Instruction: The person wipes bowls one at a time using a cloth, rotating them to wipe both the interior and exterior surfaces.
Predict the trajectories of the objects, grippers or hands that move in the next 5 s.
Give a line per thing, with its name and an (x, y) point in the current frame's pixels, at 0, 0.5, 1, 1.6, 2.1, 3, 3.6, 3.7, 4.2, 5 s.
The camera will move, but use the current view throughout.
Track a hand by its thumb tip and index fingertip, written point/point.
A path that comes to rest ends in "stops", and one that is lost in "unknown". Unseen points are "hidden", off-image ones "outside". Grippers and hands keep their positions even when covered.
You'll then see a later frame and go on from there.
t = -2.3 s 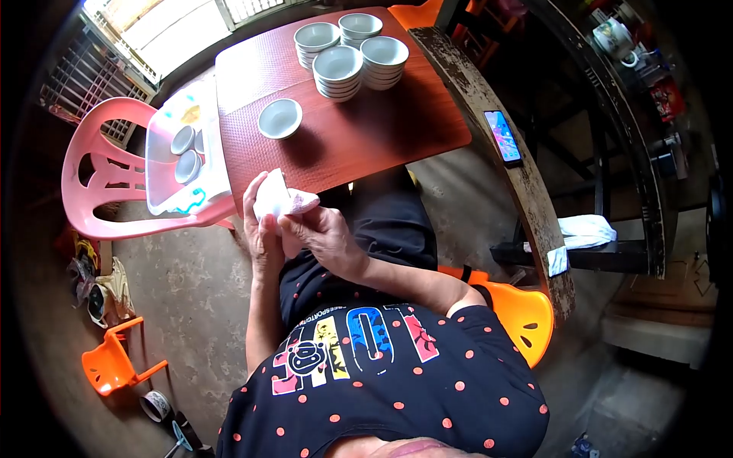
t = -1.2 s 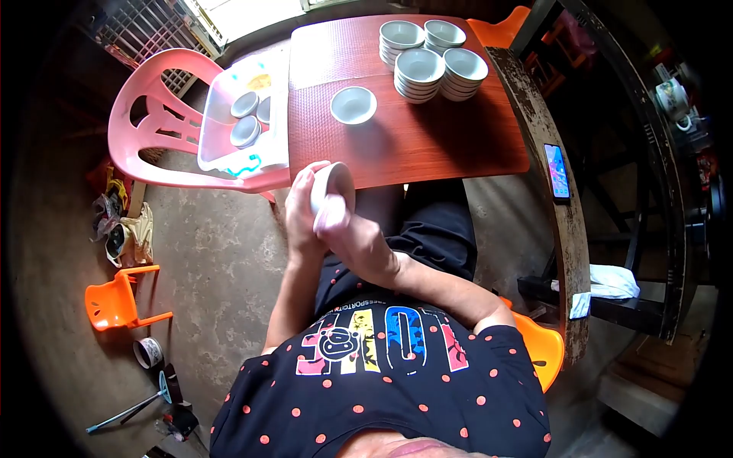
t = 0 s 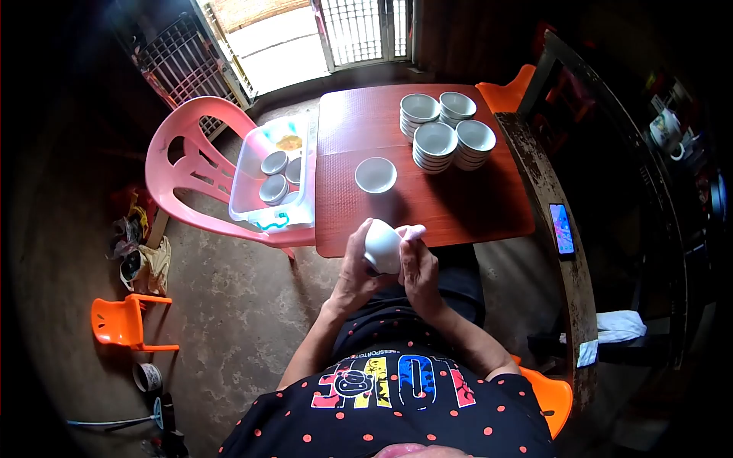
small white bowl: (384, 246) (403, 257) (403, 234) (403, 208) (374, 167) stops
small white bowl: (275, 163) (275, 163) (275, 163) (275, 163) (275, 163) (275, 163) (272, 160) (272, 159) (267, 150) (366, 248)
pink cloth: (410, 234) (407, 221) (368, 254) (403, 255) (441, 289) (439, 289) (447, 285) (447, 282) (449, 263) (378, 254)
left hand: (391, 270)/(375, 224) (388, 267)/(399, 251) (387, 271)/(385, 247) (400, 241)/(413, 231) (375, 185)/(382, 183) (264, 162)/(266, 158) (282, 170)/(281, 168) (281, 178)/(280, 175) (265, 154)/(263, 153) (386, 268)/(386, 245)
right hand: (403, 244)/(395, 239) (415, 216)/(403, 235) (378, 269)/(386, 243) (424, 236)/(397, 230) (453, 278)/(431, 278) (453, 269)/(426, 270) (458, 262)/(442, 262) (457, 261)/(440, 261) (464, 243)/(438, 243) (378, 229)/(385, 233)

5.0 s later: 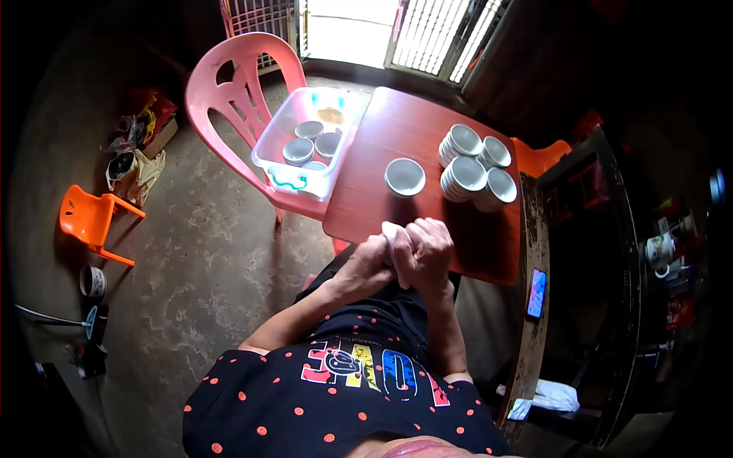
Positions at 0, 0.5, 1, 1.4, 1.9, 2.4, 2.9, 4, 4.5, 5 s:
small white bowl: (391, 243) (402, 257) (416, 263) (416, 270) (417, 268) (410, 271) (395, 257) (415, 274) (413, 261) (416, 265)
pink cloth: (400, 252) (419, 246) (443, 257) (443, 262) (440, 261) (431, 261) (414, 266) (441, 273) (436, 258) (437, 259)
left hand: (400, 267)/(407, 247) (406, 265)/(407, 251) (406, 276)/(407, 263) (412, 278)/(414, 266) (410, 278)/(409, 269) (407, 279)/(410, 272) (410, 276)/(417, 263) (408, 284)/(413, 273) (403, 273)/(411, 260) (408, 277)/(412, 263)
right hand: (409, 231)/(412, 237) (426, 235)/(421, 235) (441, 238)/(423, 231) (450, 249)/(430, 247) (428, 252)/(428, 244) (431, 248)/(421, 250) (411, 252)/(410, 249) (438, 246)/(428, 252) (438, 246)/(425, 240) (413, 249)/(429, 238)

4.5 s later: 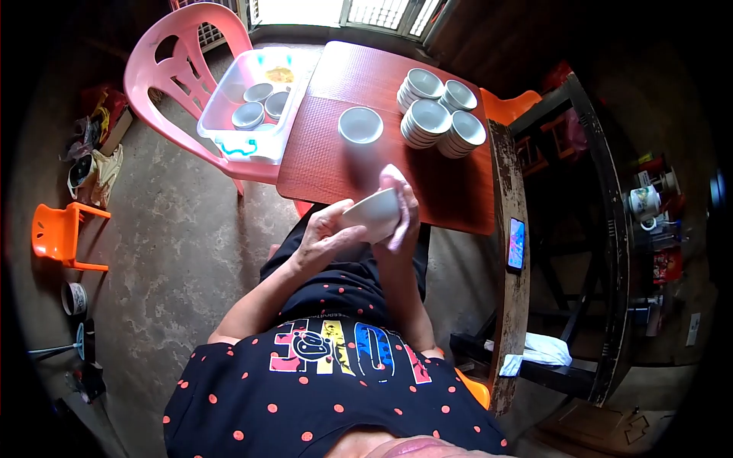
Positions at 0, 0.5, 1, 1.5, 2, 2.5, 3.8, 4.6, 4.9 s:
small white bowl: (373, 215) (377, 220) (376, 220) (375, 221) (374, 222) (356, 201) (350, 190) (353, 218) hidden
pink cloth: (400, 210) (401, 211) (367, 224) (379, 232) (407, 214) (366, 218) (378, 213) (369, 209) (361, 191)
left hand: (363, 230)/(371, 214) (369, 234)/(372, 218) (371, 242)/(372, 231) (375, 244)/(373, 232) (363, 223)/(371, 213) (324, 183)/(360, 186) (308, 186)/(337, 178) (338, 214)/(353, 193) (345, 235)/(347, 203)
right hand: (400, 196)/(385, 190) (372, 202)/(390, 189) (373, 205)/(374, 204) (383, 205)/(381, 218) (398, 195)/(384, 191) (363, 222)/(367, 198) (362, 211)/(376, 188) (366, 192)/(360, 177) (352, 225)/(356, 196)

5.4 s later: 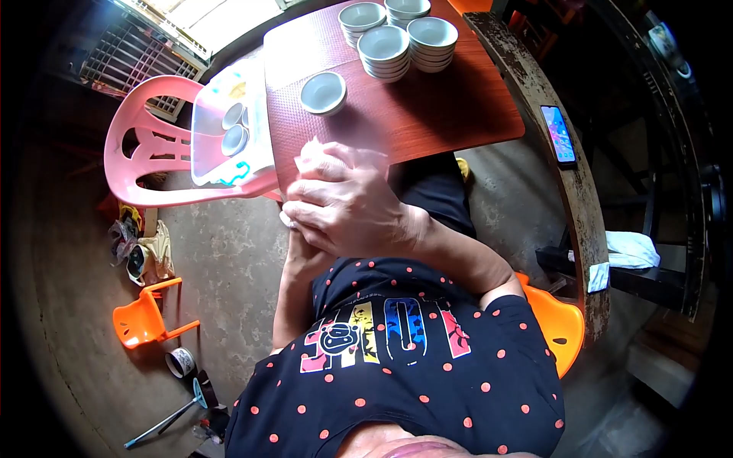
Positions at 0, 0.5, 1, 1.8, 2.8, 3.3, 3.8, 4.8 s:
small white bowl: hidden hidden hidden (372, 175) (311, 180) (314, 214) (325, 202) (346, 180)
pink cloth: (337, 159) (311, 201) (325, 167) (346, 147) (334, 180) (323, 197) (327, 198) (361, 150)
left hand: (341, 240)/(321, 200) (355, 223)/(353, 195) (363, 213)/(355, 183) (377, 217)/(374, 198) (305, 189)/(317, 163) (296, 198)/(319, 175) (306, 203)/(330, 175) (345, 221)/(356, 194)
right hand: (307, 215)/(300, 197) (320, 192)/(306, 184) (301, 224)/(299, 214) (366, 131)/(342, 148) (337, 182)/(323, 163) (316, 210)/(295, 195) (315, 200)/(303, 189) (367, 139)/(338, 145)

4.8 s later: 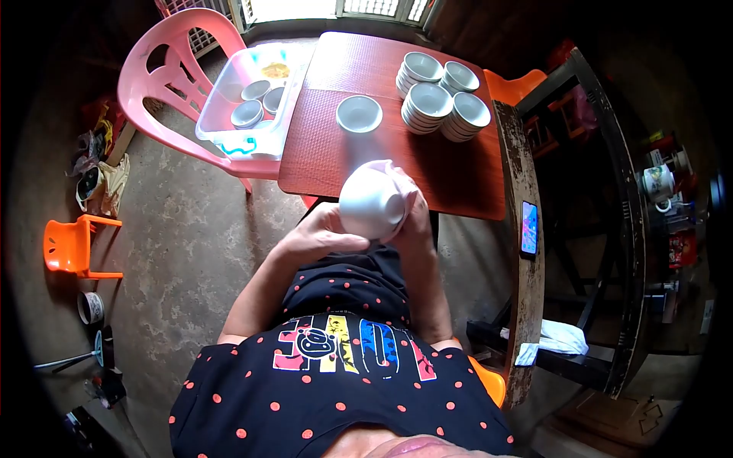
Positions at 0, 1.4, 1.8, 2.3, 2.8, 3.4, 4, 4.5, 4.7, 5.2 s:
small white bowl: (373, 203) (334, 200) (329, 208) (324, 205) (321, 204) (334, 197) (330, 203) (317, 205) (326, 202) (326, 196)
pink cloth: (399, 184) (319, 218) (327, 230) (323, 233) (333, 205) (335, 228) (328, 234) (327, 216) (327, 221) (319, 229)
left hand: (360, 238)/(372, 218) (314, 179)/(339, 172) (321, 183)/(343, 186) (321, 184)/(337, 176) (315, 178)/(332, 172) (327, 183)/(344, 177) (322, 178)/(339, 174) (311, 177)/(333, 172) (318, 172)/(335, 174) (322, 183)/(333, 171)
right hand: (409, 178)/(379, 170) (331, 247)/(321, 205) (314, 265)/(319, 217) (313, 264)/(320, 213) (318, 242)/(314, 226) (329, 235)/(322, 225) (319, 238)/(313, 233) (308, 253)/(308, 218) (308, 261)/(311, 223) (325, 231)/(317, 228)

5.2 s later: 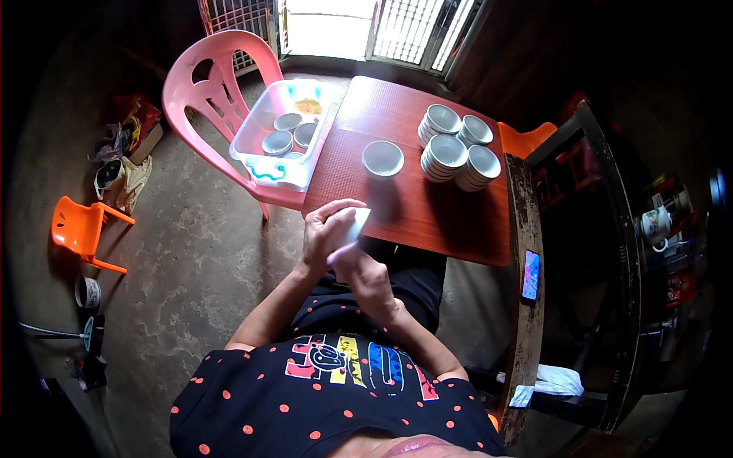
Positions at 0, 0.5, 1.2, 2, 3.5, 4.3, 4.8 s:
small white bowl: (352, 227) (354, 227) (350, 236) (355, 229) (368, 218) hidden hidden
pink cloth: (342, 255) (349, 258) (352, 251) (338, 251) (370, 244) hidden hidden
left hand: (351, 215)/(360, 206) (352, 214)/(362, 205) (344, 206)/(364, 209) (348, 203)/(370, 222) (361, 209)/(370, 200) (345, 206)/(359, 210) (352, 213)/(363, 210)
right hand: (348, 257)/(340, 254) (350, 262)/(346, 250) (348, 266)/(342, 254) (330, 279)/(338, 237) (366, 251)/(359, 244) (343, 264)/(346, 239) (359, 264)/(346, 256)

